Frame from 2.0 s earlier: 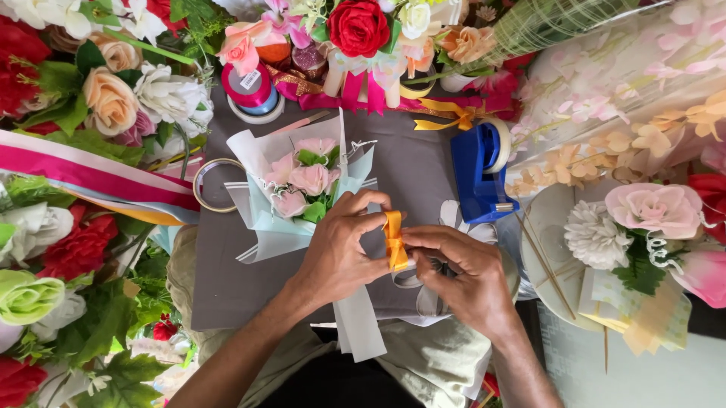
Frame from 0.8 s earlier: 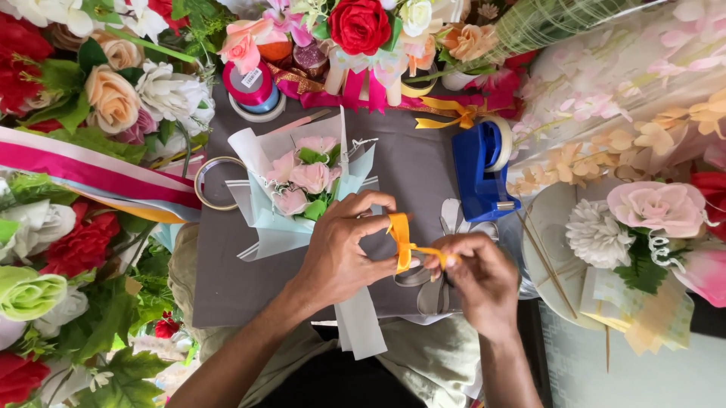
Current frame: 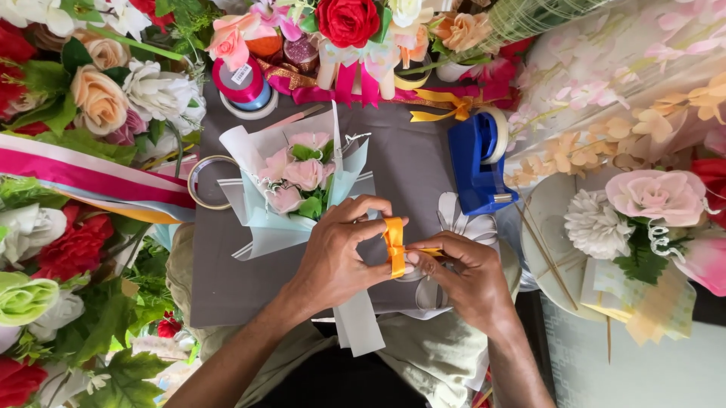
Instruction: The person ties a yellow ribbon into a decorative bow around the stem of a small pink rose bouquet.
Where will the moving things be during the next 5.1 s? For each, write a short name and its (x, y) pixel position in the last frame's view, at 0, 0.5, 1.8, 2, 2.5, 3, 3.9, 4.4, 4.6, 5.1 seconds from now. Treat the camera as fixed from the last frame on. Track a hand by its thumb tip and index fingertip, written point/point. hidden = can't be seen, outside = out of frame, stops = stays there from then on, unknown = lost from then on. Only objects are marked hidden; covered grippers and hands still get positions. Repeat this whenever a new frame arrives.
left hand: (401, 259)/(391, 243) (399, 266)/(388, 244) (406, 265)/(398, 243) (406, 267)/(399, 247) (410, 268)/(397, 248) (409, 255)/(401, 234) (407, 262)/(401, 228) (409, 271)/(399, 242) (405, 268)/(397, 238) (405, 267)/(391, 248)
right hand: (410, 259)/(406, 250) (409, 260)/(401, 259) (418, 266)/(406, 253) (406, 268)/(397, 268) (406, 259)/(404, 258) (407, 256)/(404, 249) (402, 261)/(396, 254) (402, 252)/(398, 250) (405, 257)/(400, 258) (400, 263)/(393, 262)

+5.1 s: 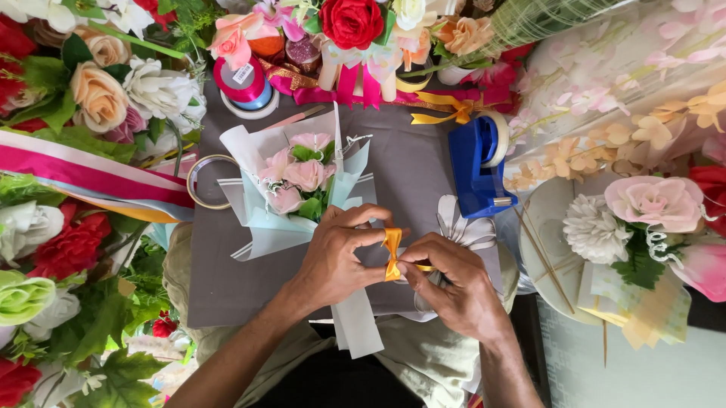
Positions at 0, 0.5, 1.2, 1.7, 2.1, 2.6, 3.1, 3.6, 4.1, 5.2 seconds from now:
yellow satin ribbon bow: (392, 254) (390, 262) (391, 261) (390, 263) (391, 259) (389, 267) (384, 275) (381, 277) stops
left hand: (406, 270)/(393, 251) (407, 294)/(408, 243) (408, 289)/(409, 250) (408, 288)/(410, 249) (412, 284)/(403, 256) (408, 286)/(401, 260) (405, 293)/(389, 273) (402, 297)/(374, 282) (394, 288)/(384, 261) (401, 289)/(374, 279)
right hand: (402, 267)/(395, 266) (400, 257)/(400, 260) (409, 258)/(409, 250) (399, 261)/(408, 243) (399, 246)/(401, 241) (400, 256)/(402, 255) (394, 263)/(402, 268) (385, 266)/(393, 264) (384, 267)/(389, 261) (393, 265)/(401, 270)

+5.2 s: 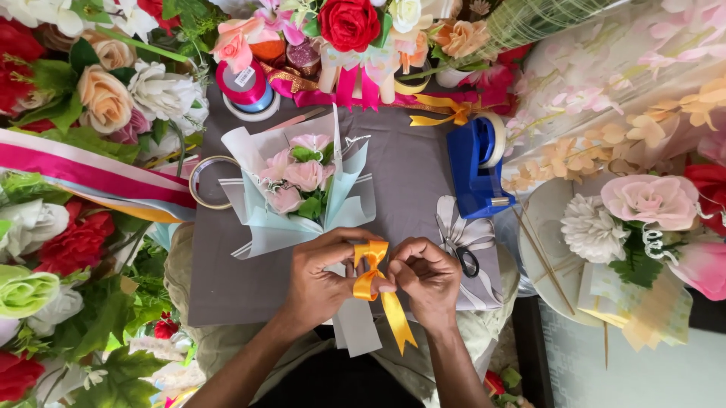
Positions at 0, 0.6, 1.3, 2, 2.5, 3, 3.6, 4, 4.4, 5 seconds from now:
yellow satin ribbon bow: (372, 271) (376, 267) (380, 270) (375, 259) (374, 265) (386, 279) (412, 260) (401, 258) (388, 255) (371, 247)
left hand: (397, 282)/(370, 273) (391, 275)/(384, 261) (395, 285)/(378, 214) (385, 273)/(375, 222) (390, 278)/(375, 218) (398, 298)/(393, 235) (407, 290)/(402, 249) (398, 267)/(402, 259) (391, 259)/(395, 255) (372, 240)/(374, 254)
right hand: (391, 261)/(398, 265) (385, 257)/(389, 248) (398, 258)/(402, 261) (406, 257)/(393, 244) (387, 263)/(384, 261) (383, 285)/(393, 277) (409, 256)/(418, 254) (410, 261)/(412, 254) (394, 266)/(399, 254) (374, 267)/(375, 255)

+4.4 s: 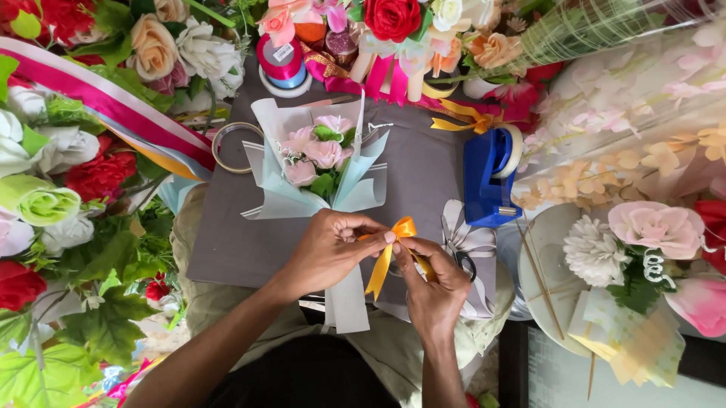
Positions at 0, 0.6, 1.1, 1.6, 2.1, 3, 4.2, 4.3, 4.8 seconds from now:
yellow satin ribbon bow: (392, 238) (377, 227) (371, 227) (382, 239) (398, 246) (394, 242) (404, 238) (402, 237) (398, 222)
left hand: (395, 240)/(399, 239) (379, 222)/(378, 236) (375, 227)/(379, 230) (384, 246)/(382, 229) (393, 228)/(391, 234) (396, 223)/(391, 233) (396, 257)/(390, 235) (390, 249)/(387, 238) (386, 244)/(385, 255)
right hand: (396, 250)/(402, 239) (376, 248)/(380, 235) (398, 239)/(390, 239) (401, 236)/(401, 229) (399, 249)/(402, 243) (396, 235)/(395, 237) (423, 226)/(416, 230) (421, 226)/(414, 227) (441, 243)/(460, 238)

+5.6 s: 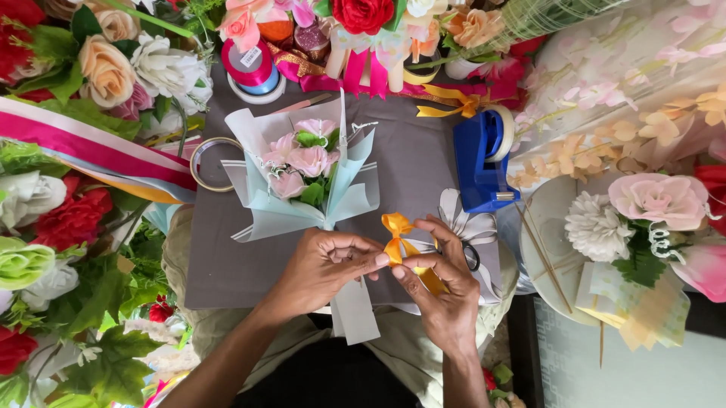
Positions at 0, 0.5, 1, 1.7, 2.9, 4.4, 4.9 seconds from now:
yellow satin ribbon bow: (396, 239) (397, 243) (391, 235) (351, 275) (335, 252) (332, 250) (326, 251)
left hand: (386, 264)/(390, 257) (380, 254)/(382, 253) (395, 243)/(385, 237) (351, 282)/(350, 270) (331, 254)/(331, 245) (324, 263)/(321, 247) (323, 260)/(317, 246)
right hand: (398, 270)/(399, 266) (403, 272)/(406, 268) (385, 283)/(387, 273) (504, 178)/(504, 187) (514, 204)/(518, 211) (505, 209)/(512, 216) (484, 222)/(485, 231)

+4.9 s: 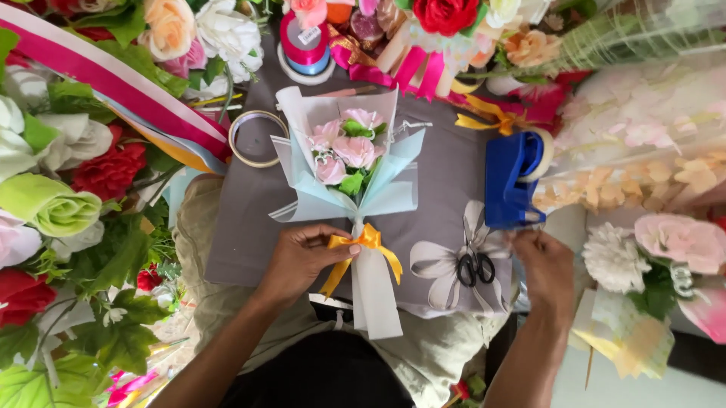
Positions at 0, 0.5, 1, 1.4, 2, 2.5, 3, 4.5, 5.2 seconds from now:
yellow satin ribbon bow: (362, 243) (357, 237) (357, 223) (353, 218) (356, 224) (345, 224) (345, 224) (350, 221) (353, 221)
left hand: (359, 251)/(352, 237) (357, 240)/(357, 223) (361, 225)/(355, 219) (355, 216)/(351, 203) (360, 225)/(354, 227) (357, 222)/(337, 197) (355, 221)/(339, 199) (356, 218)/(339, 196) (357, 220)/(337, 203)
right hand: (513, 237)/(511, 246) (386, 251)/(386, 242) (367, 237)/(366, 227) (368, 228)/(367, 220) (364, 239)/(364, 229) (360, 221)/(355, 212) (360, 221)/(355, 212) (357, 221)/(367, 224) (359, 222)/(368, 225)

